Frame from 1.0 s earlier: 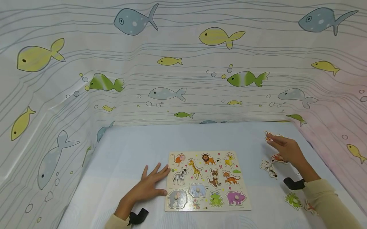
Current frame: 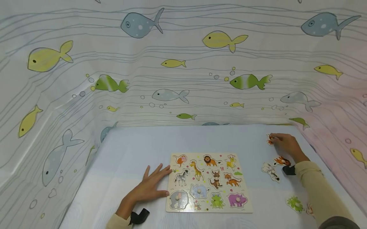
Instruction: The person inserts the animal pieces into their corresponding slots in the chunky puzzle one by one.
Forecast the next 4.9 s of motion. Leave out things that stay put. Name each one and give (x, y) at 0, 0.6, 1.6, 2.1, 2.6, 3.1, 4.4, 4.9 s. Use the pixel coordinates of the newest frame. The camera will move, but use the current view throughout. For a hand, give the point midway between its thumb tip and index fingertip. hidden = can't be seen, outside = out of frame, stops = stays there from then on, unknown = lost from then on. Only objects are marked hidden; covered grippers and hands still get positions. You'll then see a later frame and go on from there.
orange tiger puzzle piece: (271, 140) (271, 140) (266, 138) (263, 147) (251, 161) (238, 173) (230, 179) (230, 179)
right hand: (269, 138) (269, 140) (266, 139) (263, 148) (251, 161) (236, 174) (226, 182) (225, 182)

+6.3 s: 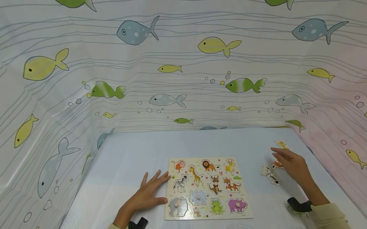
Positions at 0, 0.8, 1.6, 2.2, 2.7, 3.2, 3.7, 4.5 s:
yellow deer puzzle piece: (282, 145) (282, 145) (282, 146) (273, 140) (254, 152) (233, 162) (228, 164) (229, 166)
right hand: (271, 152) (281, 143) (280, 144) (272, 139) (251, 153) (232, 162) (223, 164) (222, 163)

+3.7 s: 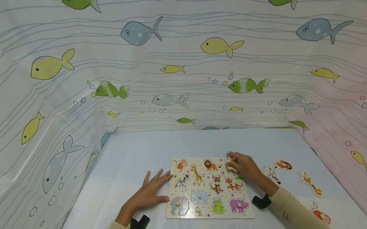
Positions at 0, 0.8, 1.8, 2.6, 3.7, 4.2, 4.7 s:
orange monkey puzzle piece: (321, 215) (321, 215) (321, 215) (321, 215) (319, 213) (319, 208) (319, 203)
right hand: (225, 163) (224, 162) (223, 163) (250, 160) (329, 216) unknown

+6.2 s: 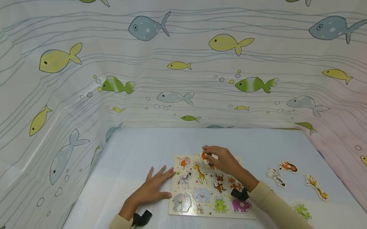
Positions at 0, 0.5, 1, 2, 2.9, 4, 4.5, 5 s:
orange monkey puzzle piece: (204, 156) (186, 160) stops
right hand: (201, 156) (183, 159) (180, 160) (179, 163) (214, 158) (306, 207) (303, 209) unknown

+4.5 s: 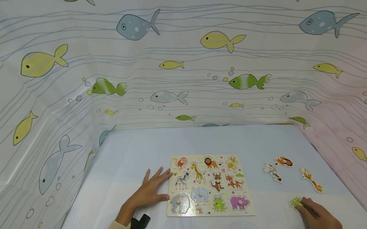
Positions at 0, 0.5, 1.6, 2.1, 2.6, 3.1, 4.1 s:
green frog puzzle piece: (296, 204) hidden (240, 196) (224, 198) (219, 203) stops

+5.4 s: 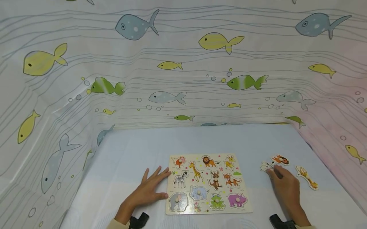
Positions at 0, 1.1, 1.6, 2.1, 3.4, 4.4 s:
zebra puzzle piece: (268, 168) (259, 168) (238, 166) (214, 168) (179, 180) (178, 180)
right hand: (270, 170) (261, 165) (237, 165) (211, 167) (176, 176) (177, 177)

